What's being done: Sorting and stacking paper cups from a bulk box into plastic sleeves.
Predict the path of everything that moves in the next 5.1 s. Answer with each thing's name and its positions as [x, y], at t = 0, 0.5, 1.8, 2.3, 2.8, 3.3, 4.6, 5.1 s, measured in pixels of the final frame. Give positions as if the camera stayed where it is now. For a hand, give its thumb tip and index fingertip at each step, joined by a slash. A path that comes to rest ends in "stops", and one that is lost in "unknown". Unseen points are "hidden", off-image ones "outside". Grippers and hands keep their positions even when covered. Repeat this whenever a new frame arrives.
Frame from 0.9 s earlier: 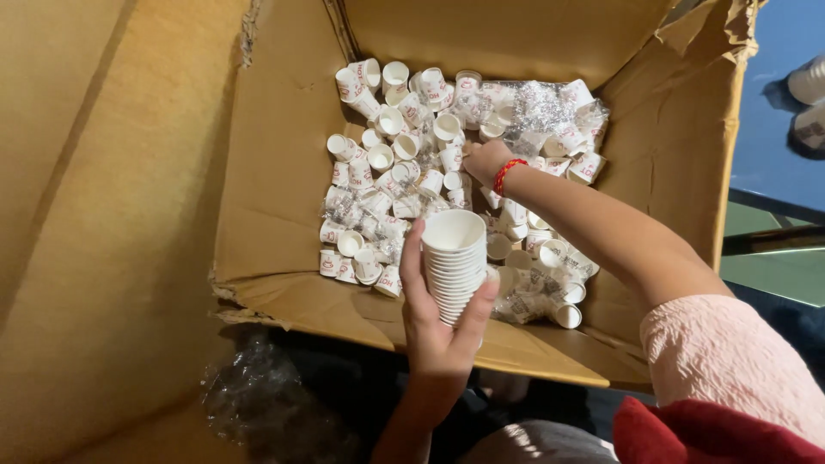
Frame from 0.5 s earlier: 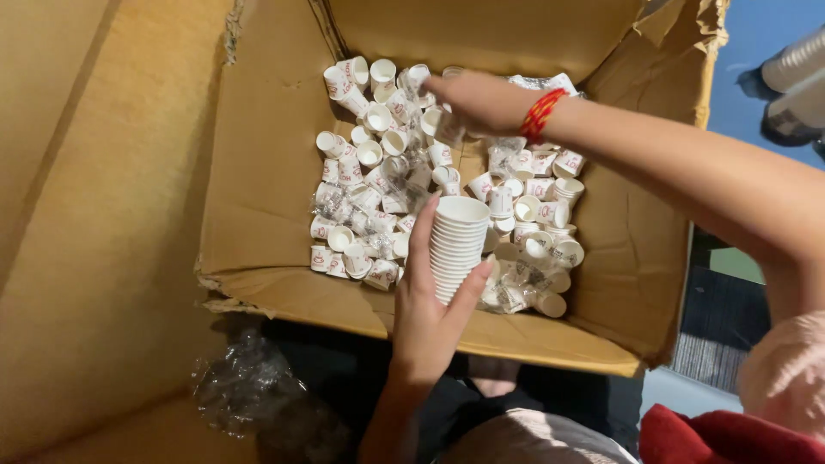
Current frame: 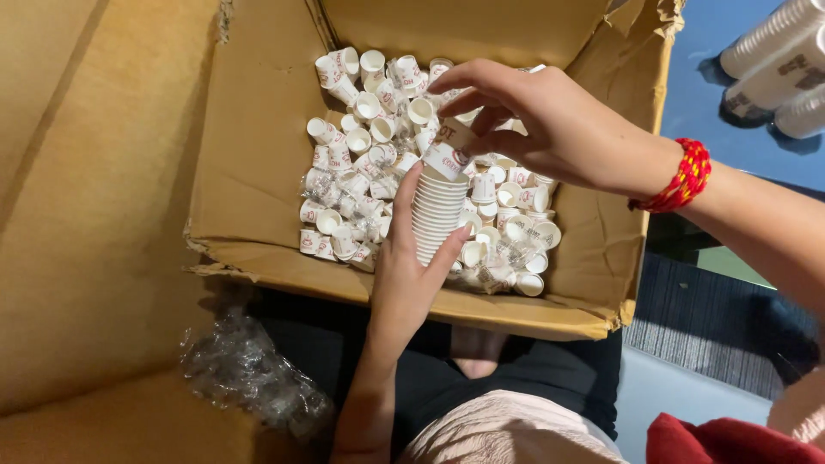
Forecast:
stack of white paper cups: [438, 217] [435, 210] [405, 191] [401, 201] [468, 264] [633, 326] [525, 275] [534, 277]
clear printed plastic sleeve: [491, 82] [491, 82] [492, 86] [483, 79] [665, 187] [637, 393] [578, 405] [607, 410]
left hand: [466, 231]/[418, 166] [461, 228]/[397, 156] [434, 208]/[381, 148] [431, 210]/[373, 149] [495, 266]/[440, 178] [661, 335]/[562, 225] [537, 284]/[444, 220] [559, 285]/[464, 215]
right hand: [475, 146]/[435, 81] [476, 167]/[392, 105] [506, 90]/[543, 55] [492, 63]/[498, 47] [793, 185]/[797, 156] [716, 437]/[685, 413] [590, 372]/[581, 356] [584, 322]/[584, 305]

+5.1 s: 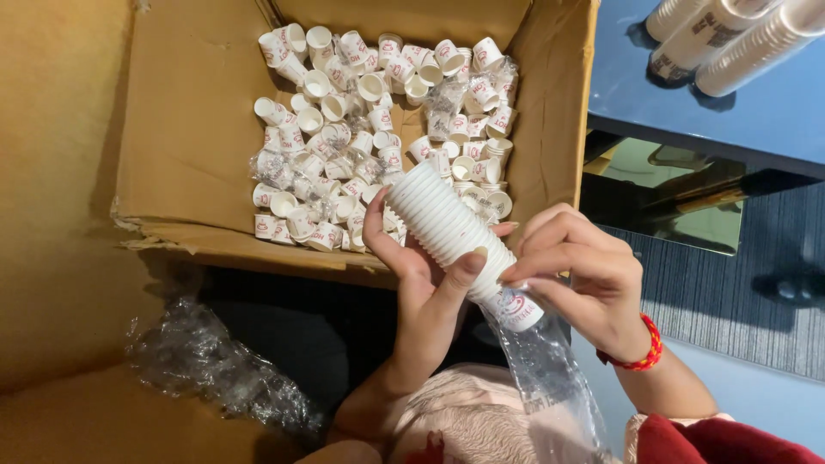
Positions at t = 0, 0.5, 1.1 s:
stack of white paper cups: [462, 245] [493, 232] [490, 219]
clear printed plastic sleeve: [549, 380] [668, 276] [686, 259]
left hand: [479, 251]/[396, 185] [516, 291]/[425, 177] [519, 290]/[496, 283]
right hand: [514, 290]/[511, 272] [516, 204]/[513, 207] [531, 193]/[510, 199]

